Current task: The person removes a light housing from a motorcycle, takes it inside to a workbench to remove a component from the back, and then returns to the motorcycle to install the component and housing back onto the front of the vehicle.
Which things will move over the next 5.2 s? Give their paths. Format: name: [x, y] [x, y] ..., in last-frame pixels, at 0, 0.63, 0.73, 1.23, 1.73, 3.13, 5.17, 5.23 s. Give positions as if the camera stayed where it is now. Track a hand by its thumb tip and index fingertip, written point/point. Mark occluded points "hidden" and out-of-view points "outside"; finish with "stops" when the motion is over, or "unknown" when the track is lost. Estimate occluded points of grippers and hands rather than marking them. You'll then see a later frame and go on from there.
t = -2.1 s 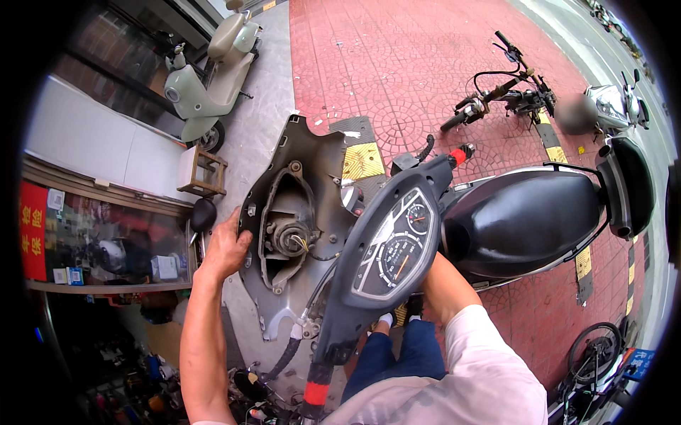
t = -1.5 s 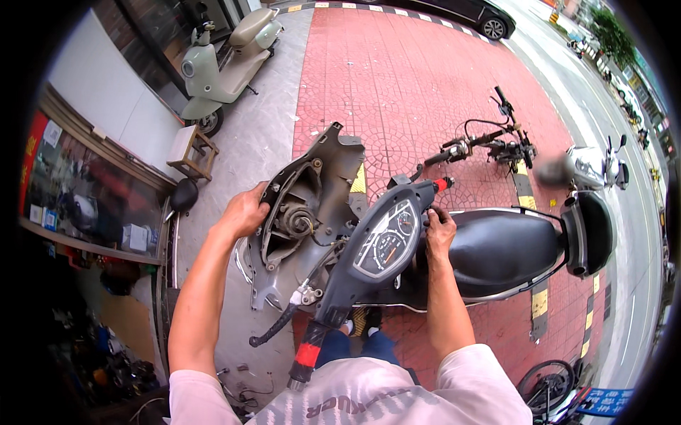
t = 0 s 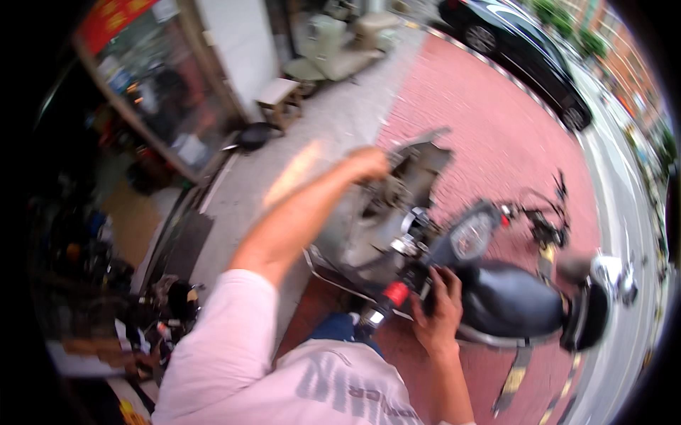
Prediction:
silver headlight housing: [392, 193] [398, 196] [400, 196] [402, 205] [406, 203] [406, 205] [403, 197] [403, 198]
scooter handlebar with dashboard: [466, 238] [459, 240] [461, 239] [463, 237] [467, 236] [465, 234] [460, 222] [462, 229]
left hand: [380, 175]/[376, 175] [393, 180]/[391, 174] [392, 180]/[391, 174] [396, 192]/[393, 186] [397, 190]/[393, 183] [398, 192]/[392, 184] [408, 171]/[410, 163] [409, 171]/[411, 163]
right hand: [419, 296]/[435, 270] [419, 291]/[439, 267] [419, 292]/[441, 270] [426, 291]/[438, 268] [426, 301]/[441, 276] [425, 303]/[440, 278] [393, 294]/[440, 270] [395, 303]/[445, 283]

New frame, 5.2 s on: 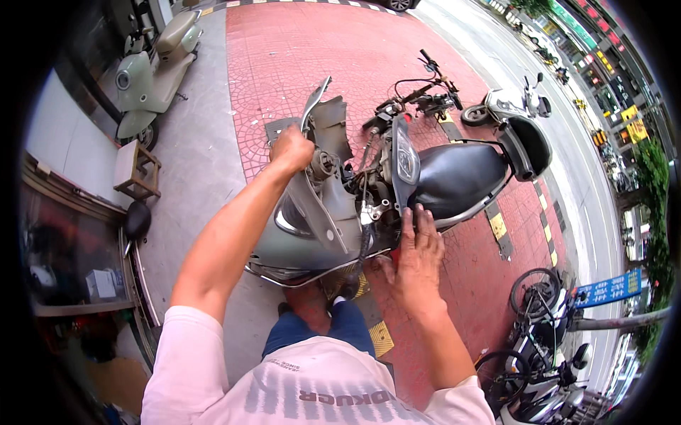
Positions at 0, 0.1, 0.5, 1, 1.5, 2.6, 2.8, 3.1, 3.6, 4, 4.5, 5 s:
silver headlight housing: [312, 170] [313, 171] [319, 175] [327, 185] [316, 190] [335, 187] [336, 184] [339, 180] [336, 184] [333, 185] [328, 188] [286, 150]
scooter handlebar with dashboard: [403, 161] [406, 166] [406, 166] [402, 160] [397, 161] [406, 159] [407, 158] [405, 159] [406, 160] [405, 160] [410, 161] [421, 176]
left hand: [300, 145]/[295, 136] [301, 143]/[296, 135] [306, 145]/[297, 136] [324, 167]/[301, 147] [295, 158]/[295, 162] [304, 145]/[317, 153] [306, 139]/[318, 150] [311, 135]/[323, 148] [306, 137]/[317, 147] [304, 139]/[315, 148] [305, 139]/[319, 155] [294, 126]/[300, 136]
right hand: [384, 259]/[410, 211] [390, 263]/[419, 217] [431, 258]/[441, 238] [434, 255]/[443, 235] [433, 257]/[443, 237] [401, 258]/[448, 223] [403, 263]/[446, 221] [406, 261]/[445, 221] [405, 262]/[443, 219] [410, 259]/[441, 217] [409, 260]/[443, 215] [398, 250]/[431, 217]

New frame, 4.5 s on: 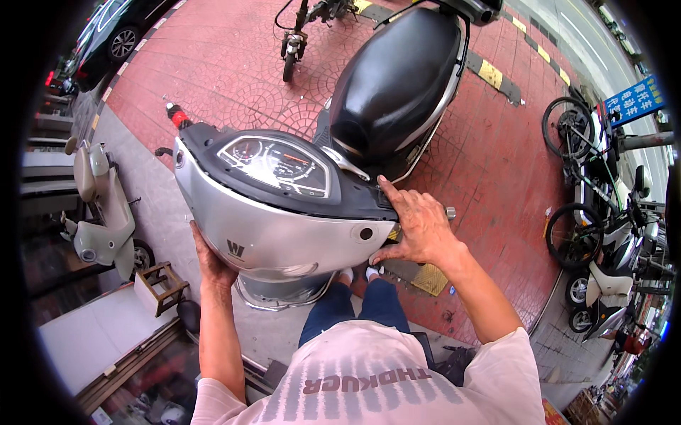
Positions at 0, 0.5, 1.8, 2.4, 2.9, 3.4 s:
silver headlight housing: [253, 232] [197, 231] [212, 156] [237, 198] [238, 239] [274, 243]
scooter handlebar with dashboard: [275, 167] [300, 178] [311, 187] [284, 175] [274, 172] [278, 170]
left hand: [191, 224]/[220, 209] [178, 214]/[196, 204] [185, 186]/[205, 179] [185, 200]/[210, 184] [182, 217]/[208, 205] [206, 235]/[229, 220]
right hand: [376, 261]/[385, 175] [351, 268]/[369, 192] [304, 257]/[321, 226] [355, 266]/[396, 211] [348, 274]/[390, 211] [390, 234]/[395, 167]

